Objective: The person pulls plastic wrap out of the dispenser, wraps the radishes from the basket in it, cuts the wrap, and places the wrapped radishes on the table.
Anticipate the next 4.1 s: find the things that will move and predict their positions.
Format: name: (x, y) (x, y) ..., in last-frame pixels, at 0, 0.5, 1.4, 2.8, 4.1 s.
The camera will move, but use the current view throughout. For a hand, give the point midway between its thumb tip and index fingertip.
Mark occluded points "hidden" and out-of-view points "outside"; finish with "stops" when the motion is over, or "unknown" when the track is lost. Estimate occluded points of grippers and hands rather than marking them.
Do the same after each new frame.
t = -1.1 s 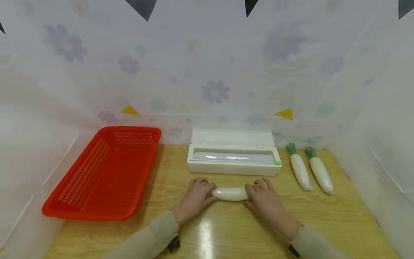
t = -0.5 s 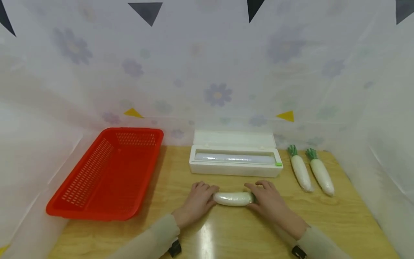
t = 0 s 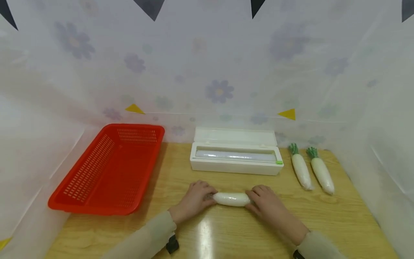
white radish with green leaves: (235, 199) (234, 195) (237, 199) (236, 191) (238, 191)
left hand: (220, 199) (219, 195) (218, 200) (218, 192) (223, 185)
right hand: (247, 199) (245, 196) (248, 200) (247, 190) (245, 190)

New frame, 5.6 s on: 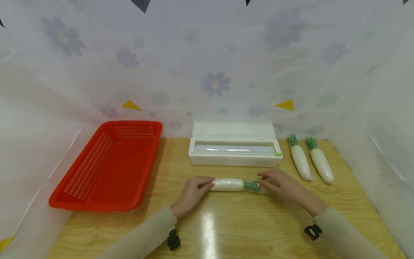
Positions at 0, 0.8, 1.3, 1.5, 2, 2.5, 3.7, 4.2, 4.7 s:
white radish with green leaves: (233, 185) (231, 185) (231, 183) (231, 183) (231, 182) (231, 181) (252, 170) (290, 163) hidden
left hand: (217, 181) (214, 181) (215, 181) (215, 181) (217, 183) (218, 182) (247, 188) (235, 190) unknown
right hand: (260, 180) (260, 181) (260, 181) (260, 179) (258, 179) (258, 180) (257, 173) (298, 163) unknown

